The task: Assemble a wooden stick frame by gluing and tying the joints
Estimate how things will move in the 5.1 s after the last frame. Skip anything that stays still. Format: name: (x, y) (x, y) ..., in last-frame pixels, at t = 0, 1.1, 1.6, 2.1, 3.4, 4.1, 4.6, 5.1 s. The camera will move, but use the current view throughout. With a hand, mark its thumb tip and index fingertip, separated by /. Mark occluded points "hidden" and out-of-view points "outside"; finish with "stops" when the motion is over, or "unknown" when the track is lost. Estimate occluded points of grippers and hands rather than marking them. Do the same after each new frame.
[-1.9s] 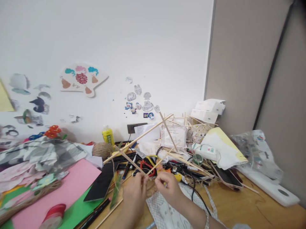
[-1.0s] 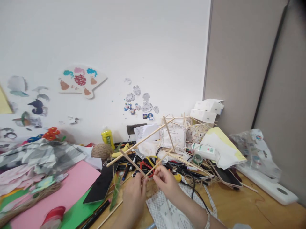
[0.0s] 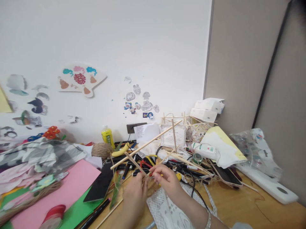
square wooden stick frame: (155, 153) (156, 147) (159, 148) (160, 149) (158, 149) stops
right hand: (154, 173)/(153, 179) (164, 161)/(161, 167) (165, 160)/(163, 167) (165, 161)/(163, 167) (165, 161)/(163, 167) (164, 162)/(162, 170) stops

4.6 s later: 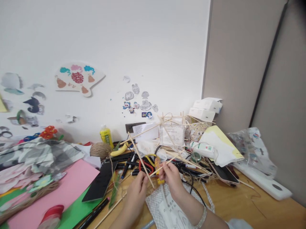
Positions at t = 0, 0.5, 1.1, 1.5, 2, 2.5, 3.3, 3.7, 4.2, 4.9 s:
left hand: (148, 175)/(149, 182) (146, 176)/(148, 181) (146, 175)/(150, 178) (145, 177)/(148, 176) (145, 177)/(148, 177) (144, 178)/(148, 177) (145, 174)/(147, 179) (147, 173)/(148, 181) (148, 175)/(150, 179) (149, 175)/(152, 176)

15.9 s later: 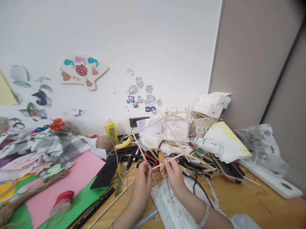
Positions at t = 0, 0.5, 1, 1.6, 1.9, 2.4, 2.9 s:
square wooden stick frame: (158, 143) (159, 143) (159, 143) (159, 142) (158, 142) (152, 139) (153, 140)
left hand: (151, 168)/(151, 165) (152, 167)/(149, 160) (153, 167)/(154, 173) (154, 167)/(154, 174) (152, 167)/(152, 173) (147, 165)/(148, 171) (146, 165)/(147, 170)
right hand: (165, 159)/(163, 165) (166, 158)/(164, 165) (166, 158)/(163, 164) (166, 158)/(164, 164) (165, 157)/(163, 162) (174, 149)/(176, 146) (174, 149)/(173, 152)

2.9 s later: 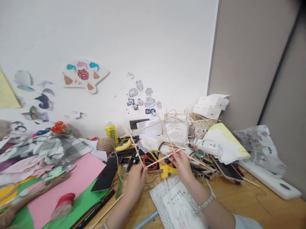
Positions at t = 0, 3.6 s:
left hand: (146, 167)/(147, 172) (127, 133)/(125, 130)
right hand: (173, 150)/(172, 154) (179, 145)/(174, 150)

